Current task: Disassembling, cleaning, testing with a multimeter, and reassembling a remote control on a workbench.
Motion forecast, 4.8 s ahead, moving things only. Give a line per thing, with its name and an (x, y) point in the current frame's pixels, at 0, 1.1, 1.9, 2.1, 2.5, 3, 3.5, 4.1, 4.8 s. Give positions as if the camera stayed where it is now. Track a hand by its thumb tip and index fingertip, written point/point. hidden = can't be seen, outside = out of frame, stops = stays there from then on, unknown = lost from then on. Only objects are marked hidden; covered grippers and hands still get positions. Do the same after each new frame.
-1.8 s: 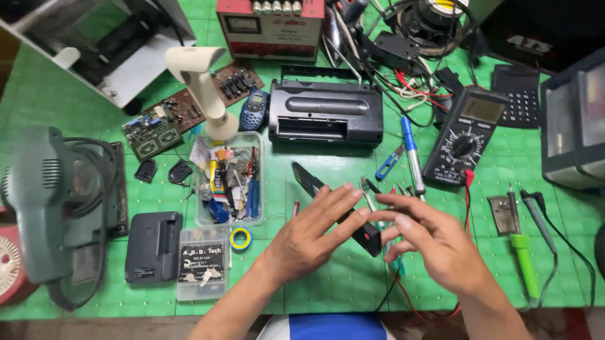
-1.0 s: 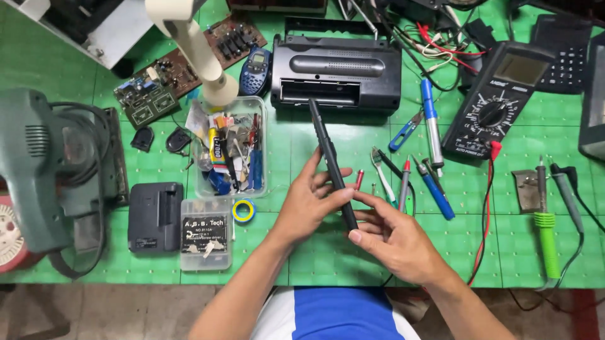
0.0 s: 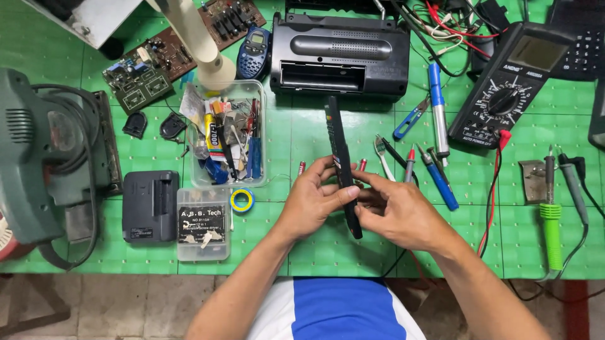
black remote control: (342, 165) (341, 175) (339, 180) (339, 180) stops
left hand: (359, 192)/(348, 157) (349, 221)/(325, 134) (344, 206)/(309, 120) (341, 203)/(312, 117) (343, 193)/(319, 115) (341, 191)/(319, 112) (342, 189)/(324, 115) (342, 181)/(325, 117) (340, 167)/(329, 117)
right hand: (356, 212)/(350, 175) (349, 225)/(347, 180) (348, 229)/(347, 187) (348, 228)/(347, 185) (350, 227)/(348, 186) stops

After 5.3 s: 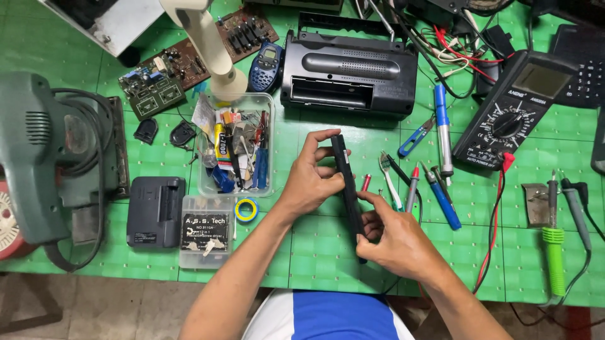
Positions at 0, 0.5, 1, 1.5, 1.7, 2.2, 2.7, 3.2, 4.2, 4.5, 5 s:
black remote control: (350, 194) (350, 195) (356, 186) (353, 169) (350, 166) (348, 164) (347, 161) (347, 159) (342, 151) stops
left hand: (342, 178)/(339, 131) (347, 169)/(340, 138) (360, 183)/(327, 138) (368, 199)/(361, 165) (365, 196)/(358, 161) (362, 195)/(354, 157) (361, 189)/(351, 153) (360, 187)/(351, 154) (354, 172)/(350, 154) (353, 171)/(348, 152) (356, 163)/(352, 152)
right hand: (358, 241)/(358, 196) (360, 242)/(355, 194) (366, 232)/(362, 191) (360, 216)/(359, 175) (356, 221)/(350, 174) (363, 227)/(351, 166) (365, 231)/(356, 170) (367, 233)/(359, 178) (361, 225)/(347, 202) (361, 222)/(349, 200) (365, 217)/(349, 194)

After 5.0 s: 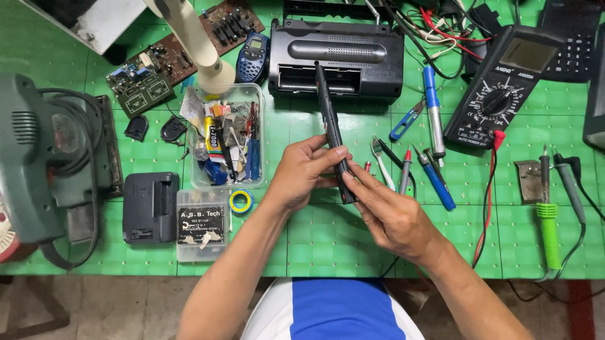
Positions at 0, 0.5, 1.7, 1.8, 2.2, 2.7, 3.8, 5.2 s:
black remote control: (333, 134) (332, 131) (331, 140) (332, 140) (333, 144) (331, 144) (322, 142) (332, 138)
left hand: (347, 149)/(343, 139) (346, 150)/(341, 137) (346, 190)/(336, 138) (347, 193)/(336, 139) (349, 194)/(335, 142) (350, 195)/(335, 142) (350, 196)/(346, 166) (328, 127)/(311, 105)
right hand: (356, 201)/(339, 178) (353, 203)/(338, 177) (351, 213)/(342, 175) (351, 215)/(342, 175) (356, 217)/(345, 175) (359, 215)/(347, 177) (356, 217)/(347, 183) (364, 201)/(356, 174)

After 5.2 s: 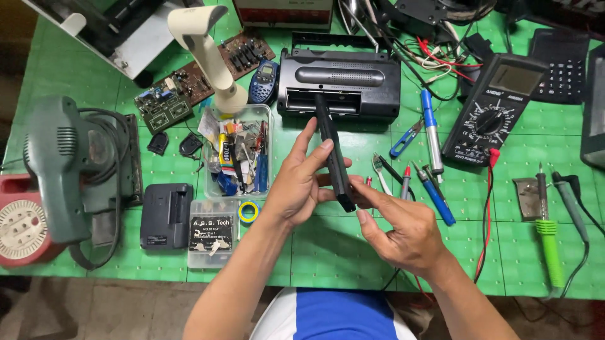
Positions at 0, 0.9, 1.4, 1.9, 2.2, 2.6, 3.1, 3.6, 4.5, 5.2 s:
black remote control: (333, 153) (330, 155) (331, 157) (330, 160) (327, 157) (320, 158) (325, 163) (326, 167) (320, 169) (330, 174)
left hand: (329, 143)/(315, 124) (330, 150)/(311, 120) (333, 154)/(312, 122) (333, 161)/(312, 125) (331, 163)/(308, 126) (332, 175)/(295, 131) (339, 190)/(338, 176) (345, 215)/(343, 181) (349, 216)/(346, 194) (335, 190)/(334, 178)
right hand: (361, 210)/(354, 185) (361, 216)/(354, 189) (361, 219)/(353, 191) (363, 219)/(353, 193) (365, 217)/(354, 194) (359, 230)/(354, 199) (356, 233)/(348, 199) (363, 235)/(347, 200) (356, 241)/(347, 207) (352, 240)/(347, 210)

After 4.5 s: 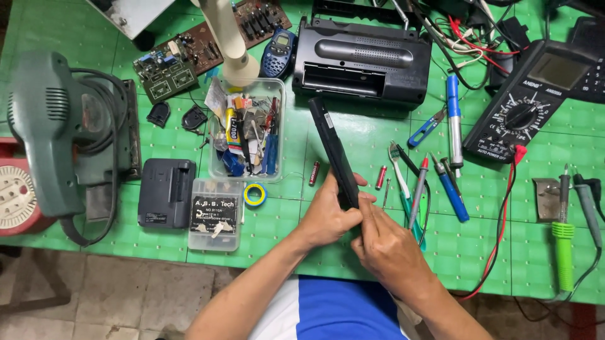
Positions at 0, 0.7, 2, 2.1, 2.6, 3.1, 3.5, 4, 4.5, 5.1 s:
black remote control: (335, 154) (345, 160) (370, 245) (370, 246) (370, 249) (369, 253) (368, 256) (370, 262) (373, 268) (376, 269)
left hand: (363, 206)/(361, 182) (350, 177)/(348, 164) (370, 259)/(374, 240) (372, 260)/(375, 239) (373, 264)/(374, 244) (372, 269)/(370, 247) (372, 273)/(370, 251) (372, 282)/(370, 258) (376, 290)/(372, 265) (376, 292)/(373, 268)
right hand: (367, 232)/(362, 197) (363, 231)/(363, 200) (382, 198)/(372, 177) (383, 199)/(374, 179) (388, 199)/(375, 186) (385, 196)/(374, 190) (386, 194)/(371, 191) (388, 204)/(378, 201) (397, 214)/(390, 214) (397, 217)/(396, 216)

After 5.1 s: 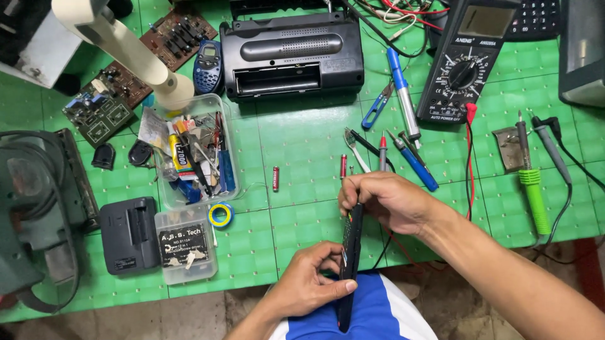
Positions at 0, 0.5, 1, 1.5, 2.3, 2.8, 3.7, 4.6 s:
black remote control: (351, 261) (355, 259) (337, 240) (321, 214) (293, 196) (274, 210) (281, 212) (322, 191)
black remote back cover: hidden hidden (350, 235) (334, 215) (355, 210) (340, 180) (305, 166) (302, 149)
left hand: (356, 283)/(352, 258) (359, 284)/(353, 255) (346, 257)/(346, 232) (326, 232)/(331, 201) (290, 203)/(310, 197) (257, 207)/(288, 199) (265, 210)/(305, 209) (307, 202)/(320, 192)
right hand: (360, 204)/(358, 204) (373, 202)/(359, 198) (340, 168)/(329, 165) (330, 190)/(340, 153) (358, 197)/(392, 149) (326, 143)/(336, 124) (305, 138)/(312, 117) (328, 178)/(330, 175)

